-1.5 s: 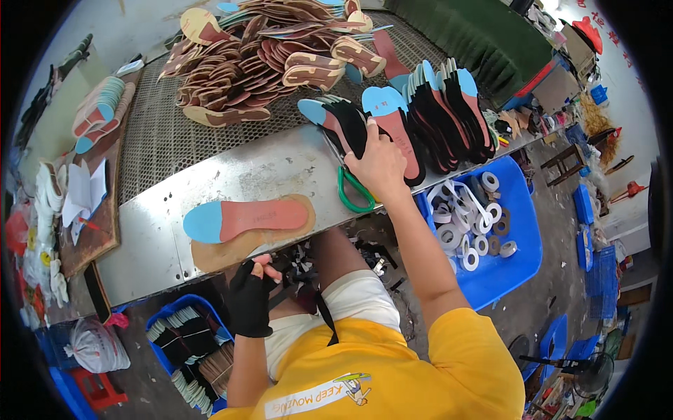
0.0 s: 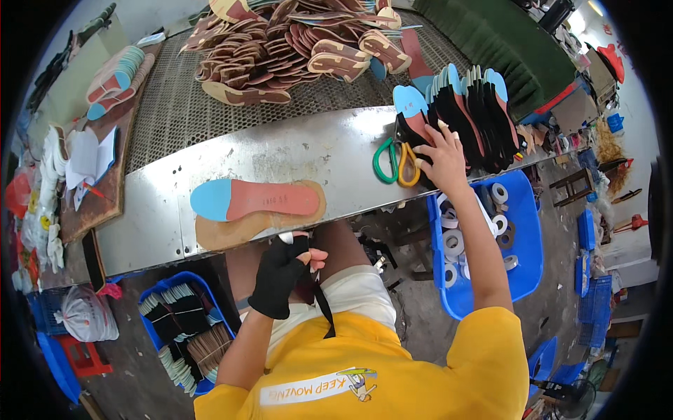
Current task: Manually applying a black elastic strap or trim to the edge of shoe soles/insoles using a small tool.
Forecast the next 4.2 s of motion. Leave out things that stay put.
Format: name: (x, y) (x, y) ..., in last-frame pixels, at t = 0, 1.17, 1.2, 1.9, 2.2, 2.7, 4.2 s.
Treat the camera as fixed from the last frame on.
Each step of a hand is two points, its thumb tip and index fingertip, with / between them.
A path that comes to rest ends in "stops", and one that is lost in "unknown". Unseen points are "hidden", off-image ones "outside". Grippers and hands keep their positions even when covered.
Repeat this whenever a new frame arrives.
pink insole with blue toe: (256, 198) (249, 199) (249, 202) (241, 206) (247, 206) (250, 205) (249, 271)
black elastic trim strap: hidden (270, 185) (265, 181) (232, 193) (268, 222) (255, 195) (286, 220)
left hand: (307, 254)/(305, 237) (220, 211)/(214, 198) (220, 211)/(212, 198) (218, 205)/(209, 199) (216, 208)/(213, 193) (226, 206)/(230, 190) (246, 269)/(243, 255)
right hand: (419, 162)/(418, 149) (269, 191)/(268, 186) (262, 191)/(261, 185) (236, 193)/(229, 184) (238, 191)/(238, 186) (259, 196)/(259, 190) (332, 199)/(338, 211)

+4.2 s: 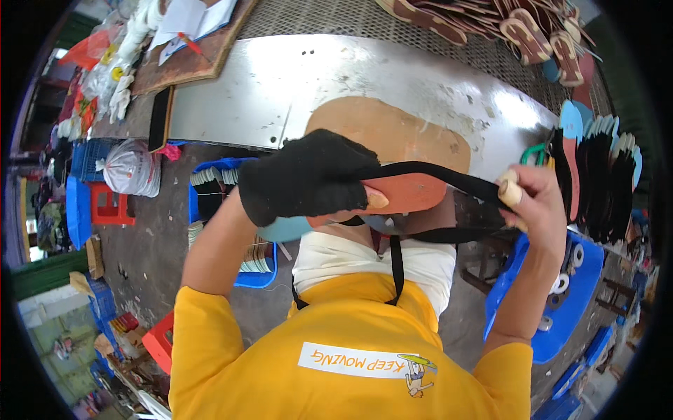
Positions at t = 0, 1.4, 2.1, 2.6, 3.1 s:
pink insole with blue toe: (352, 203) (363, 149) (348, 163) (328, 181) (308, 141)
black elastic trim strap: (442, 173) (382, 101) (362, 137) (336, 159) (314, 114)
green and yellow scissors: (538, 154) (538, 154) (538, 154) (510, 142) (430, 179)
left hand: (364, 205)/(363, 184) (385, 159)/(395, 138) (338, 153)/(367, 146) (323, 173)/(341, 160) (324, 134)/(339, 125)
right hand: (501, 181)/(493, 196) (398, 170)/(401, 153) (438, 183)/(431, 167) (516, 169)/(529, 150) (424, 220)/(410, 178)

